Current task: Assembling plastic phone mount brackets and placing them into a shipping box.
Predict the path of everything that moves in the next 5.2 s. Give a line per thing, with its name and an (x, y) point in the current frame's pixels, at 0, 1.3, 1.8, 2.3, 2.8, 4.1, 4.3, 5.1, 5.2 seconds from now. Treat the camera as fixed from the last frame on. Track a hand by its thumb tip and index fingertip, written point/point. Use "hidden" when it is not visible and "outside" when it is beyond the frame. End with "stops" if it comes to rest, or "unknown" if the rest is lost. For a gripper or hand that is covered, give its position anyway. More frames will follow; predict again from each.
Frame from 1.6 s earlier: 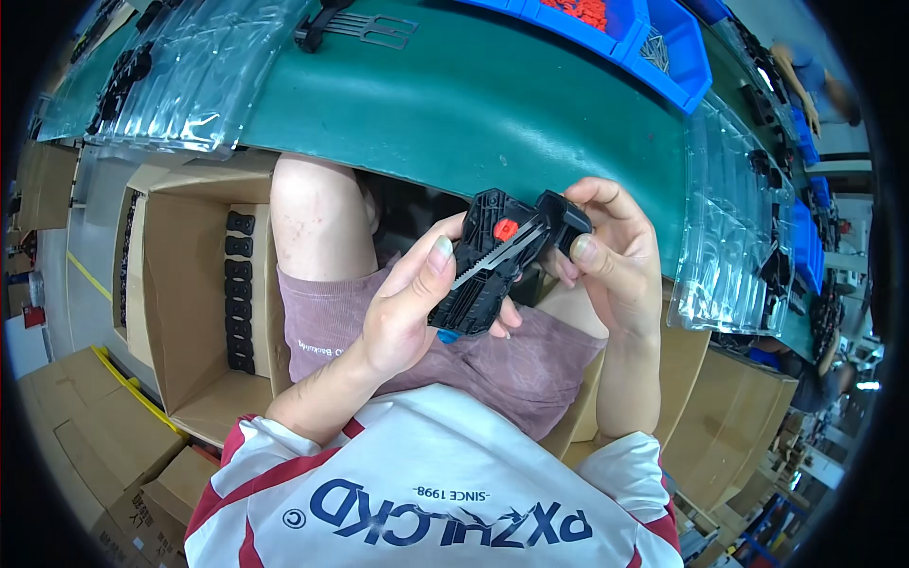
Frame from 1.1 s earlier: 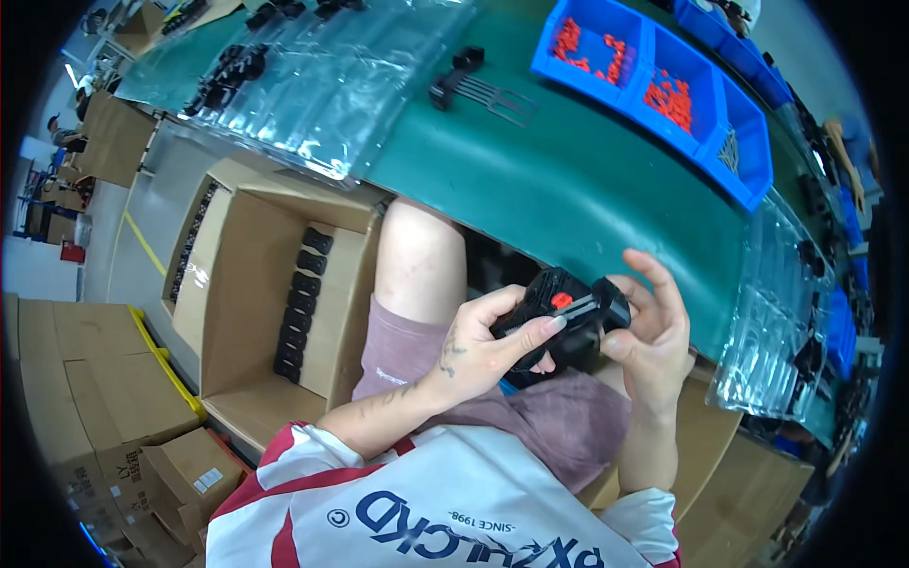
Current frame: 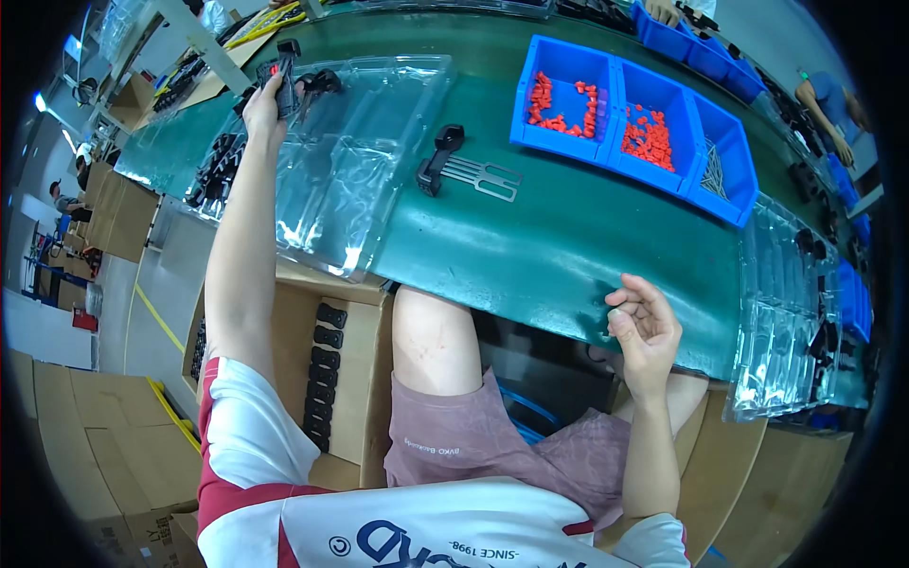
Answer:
black phone mount body with red latch: (277, 87) (560, 410) (562, 396) (483, 393) (462, 362) (551, 343) (558, 341) (480, 353) (473, 355)
black corner clamp arm with metal rack: (288, 51) (618, 404) (614, 397) (535, 365) (490, 301) (591, 272) (602, 277) (511, 285) (503, 288)
black corner clamp arm with metal rack: (321, 82) (574, 340) (573, 338) (486, 328) (452, 280) (501, 242) (503, 256) (430, 283) (429, 286)
black bottom clamp with slotted metal plate: (457, 166) (457, 166) (457, 166) (457, 166) (494, 221) (552, 390) (556, 394) (485, 402) (476, 405)
left hand: (275, 77)/(279, 79) (556, 414)/(566, 409) (559, 403)/(561, 398) (484, 382)/(485, 393) (455, 344)/(467, 342) (545, 369)/(552, 333) (542, 388)/(553, 341) (467, 390)/(407, 288) (462, 390)/(404, 290)
right hand: (611, 316)/(625, 276) (610, 360)/(595, 337) (601, 356)/(587, 332) (476, 339)/(463, 309) (507, 244)/(515, 213) (567, 422)/(574, 419) (575, 423)/(594, 390) (596, 247)/(588, 203) (634, 146)/(633, 134)

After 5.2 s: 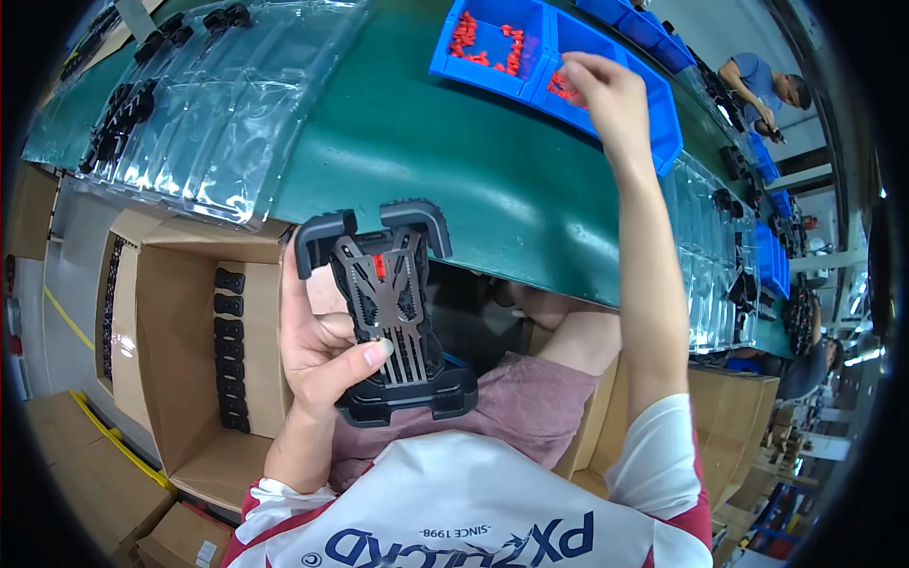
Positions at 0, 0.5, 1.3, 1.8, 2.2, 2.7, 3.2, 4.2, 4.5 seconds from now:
black phone mount body with red latch: (389, 305) (390, 315) (421, 320) (483, 323) (500, 331) (506, 329) (485, 326) (432, 306) (396, 317)
black corner clamp arm with metal rack: (418, 220) (423, 234) (455, 234) (533, 244) (559, 259) (549, 267) (535, 255) (474, 218) (424, 232)
black corner clamp arm with metal rack: (324, 234) (333, 243) (364, 241) (452, 240) (478, 249) (493, 262) (460, 255) (368, 237) (332, 250)
black bottom clamp with slotted metal plate: (403, 366) (402, 372) (431, 376) (481, 384) (492, 397) (497, 398) (485, 388) (449, 366) (414, 373)
small red gear: hidden hidden hidden (530, 306) (485, 343) (490, 348) (471, 339) (416, 319) (381, 325)
left hand: (383, 351)/(298, 234) (379, 355)/(302, 242) (409, 351)/(334, 243) (463, 360)/(396, 239) (474, 376)/(423, 253) (481, 380)/(441, 262) (470, 366)/(414, 257) (420, 349)/(339, 239) (389, 350)/(302, 250)
right hand: (565, 75)/(563, 64) (566, 78)/(569, 75) (570, 60)/(570, 59) (519, 325)/(524, 304) (490, 354)/(491, 344) (496, 352)/(503, 337) (482, 341)/(516, 300) (519, 250)/(508, 233) (548, 66)/(546, 60)

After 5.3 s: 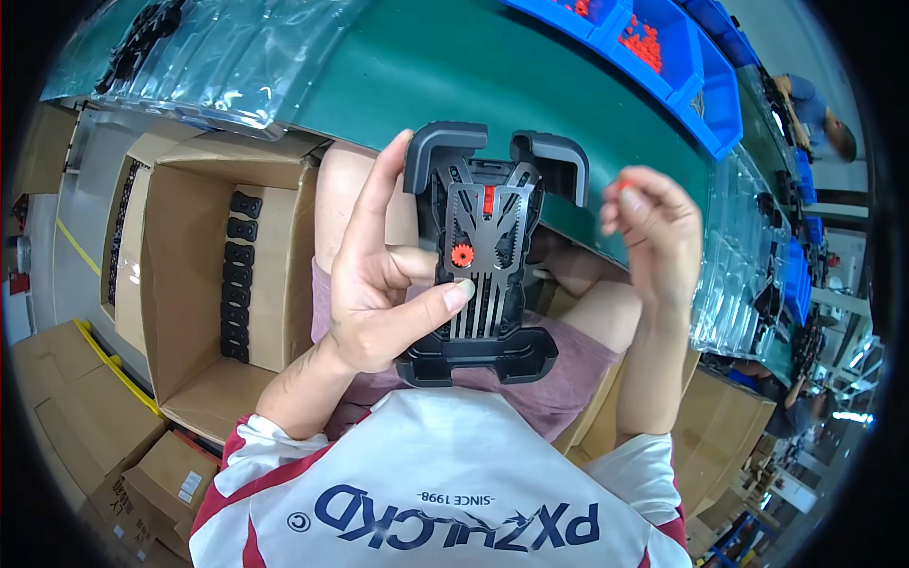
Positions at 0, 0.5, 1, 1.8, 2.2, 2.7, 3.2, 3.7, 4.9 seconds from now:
black phone mount body with red latch: (484, 248) (535, 270) (531, 276) (524, 277) (543, 269) (489, 249) (463, 247) (449, 261) (523, 228)
black corner clamp arm with metal rack: (555, 155) (614, 198) (609, 197) (599, 198) (613, 202) (545, 174) (513, 169) (498, 181) (583, 146)
black corner clamp arm with metal rack: (442, 146) (519, 161) (504, 164) (502, 168) (520, 175) (441, 155) (415, 155) (397, 171) (502, 136)
black bottom clamp with slotted metal plate: (479, 322) (516, 345) (517, 348) (514, 345) (536, 333) (491, 320) (469, 316) (457, 332) (501, 311)
small red gear: (462, 256) (514, 276) (509, 279) (503, 277) (524, 274) (468, 254) (443, 251) (431, 268) (505, 232)
small red gear: (622, 186) (549, 280) (548, 286) (542, 284) (557, 276) (506, 257) (481, 255) (469, 269) (538, 227)
thin metal coil spring: hidden hidden hidden hidden hidden hidden hidden (680, 75) (513, 269)
left hand: (461, 285)/(382, 142) (503, 308)/(458, 156) (497, 308)/(452, 151) (492, 310)/(457, 168) (497, 295)/(458, 140) (456, 282)/(397, 138) (444, 283)/(372, 146) (435, 295)/(360, 165) (489, 270)/(445, 138)
right hand: (629, 191)/(623, 166) (563, 296)/(572, 286) (568, 297)/(581, 284) (552, 290)/(568, 287) (562, 276)/(565, 286) (690, 84)/(686, 76) (689, 84)/(685, 82) (691, 79)/(688, 73) (521, 289)/(537, 261)

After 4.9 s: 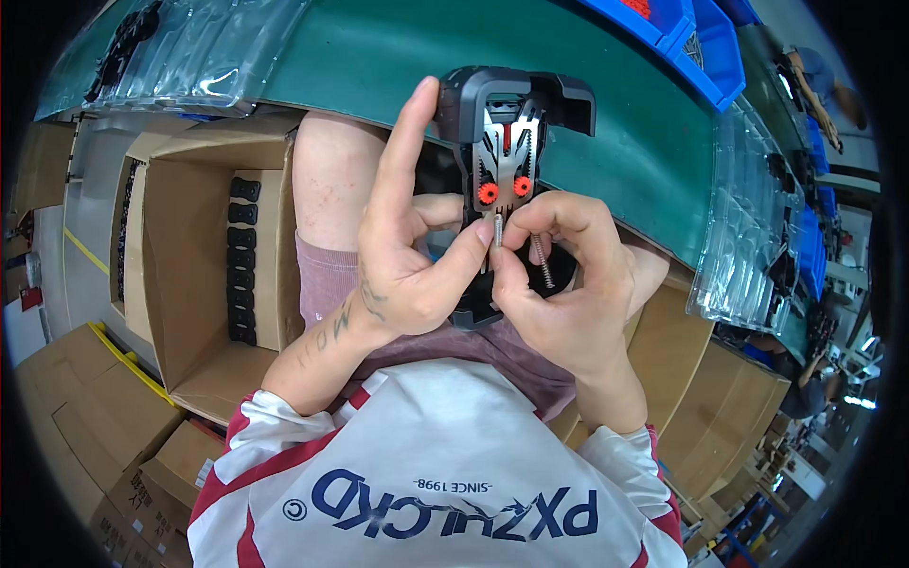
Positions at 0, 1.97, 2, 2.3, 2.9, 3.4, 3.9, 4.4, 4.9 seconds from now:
black phone mount body with red latch: (506, 187) (505, 184) (504, 184) (504, 187) (539, 177) (559, 165) (591, 188) (583, 207) (567, 199)
black corner clamp arm with metal rack: (565, 97) (567, 88) (566, 87) (564, 91) (587, 96) (613, 95) (626, 112) (602, 109) (572, 106)
black corner clamp arm with metal rack: (476, 92) (471, 75) (470, 74) (468, 85) (530, 71) (593, 73) (612, 111) (555, 125) (488, 180)
black bottom clamp with slotted metal plate: (487, 277) (495, 269) (494, 268) (497, 272) (536, 249) (538, 231) (578, 250) (595, 263) (600, 239)
small red gear: (487, 193) (485, 184) (484, 183) (485, 191) (528, 170) (559, 152) (588, 188) (574, 207) (557, 212)
small red gear: (523, 186) (523, 182) (522, 181) (523, 186) (551, 175) (568, 159) (594, 186) (592, 198) (579, 186)
thin metal coil spring: (498, 231) (501, 235) (500, 234) (502, 239) (531, 221) (544, 206) (579, 236) (582, 231) (586, 226)
thin metal coil spring: (543, 260) (532, 227) (528, 226) (512, 231) (539, 221) (548, 207) (582, 233) (587, 226) (592, 218)
black plastic cover plate: hidden hidden hidden hidden hidden (649, 282) (653, 279) (714, 327) (694, 299)
left hand: (474, 234)/(416, 100) (473, 220)/(404, 81) (473, 220)/(404, 81) (473, 232)/(409, 96) (526, 195)/(492, 72) (574, 179)/(542, 78) (597, 211)/(587, 146) (581, 238)/(575, 189) (561, 236)/(556, 225)
right hand: (510, 254)/(522, 222) (524, 253)/(533, 213) (524, 254)/(532, 214) (524, 262)/(522, 227) (640, 292)/(651, 277) (525, 386)/(521, 387) (559, 263)/(552, 268) (639, 340)/(631, 319) (646, 346)/(688, 248)

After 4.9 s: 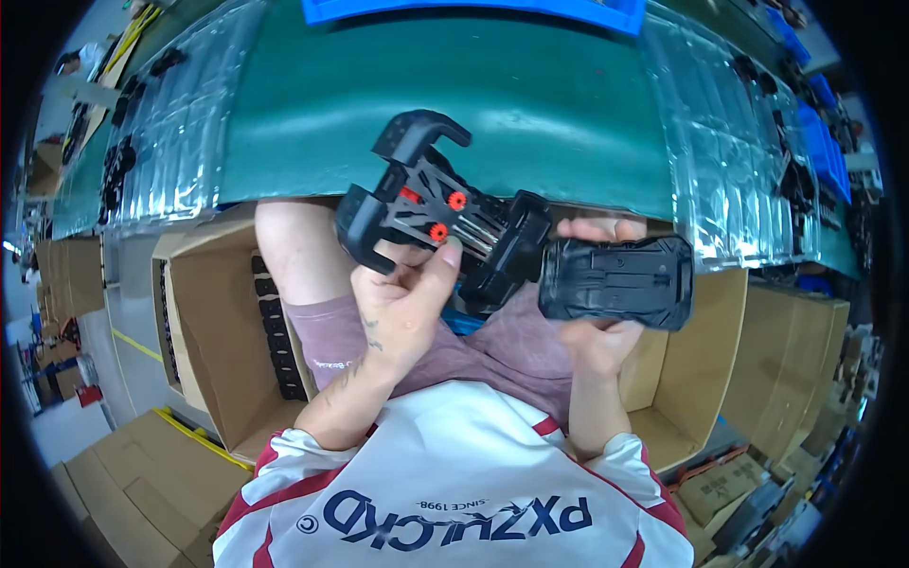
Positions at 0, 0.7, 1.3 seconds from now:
black phone mount body with red latch: (446, 217) (451, 280) (413, 257)
black corner clamp arm with metal rack: (422, 132) (490, 260) (461, 229)
black corner clamp arm with metal rack: (362, 227) (435, 368) (378, 302)
black bottom clamp with slotted metal plate: (494, 243) (524, 325) hidden
black plastic cover plate: (615, 281) (516, 297) hidden
left hand: (449, 252)/(440, 244) (446, 299)/(427, 240) (423, 283)/(389, 225)
right hand: (561, 344)/(611, 222) (449, 291)/(478, 214) (448, 266)/(446, 229)

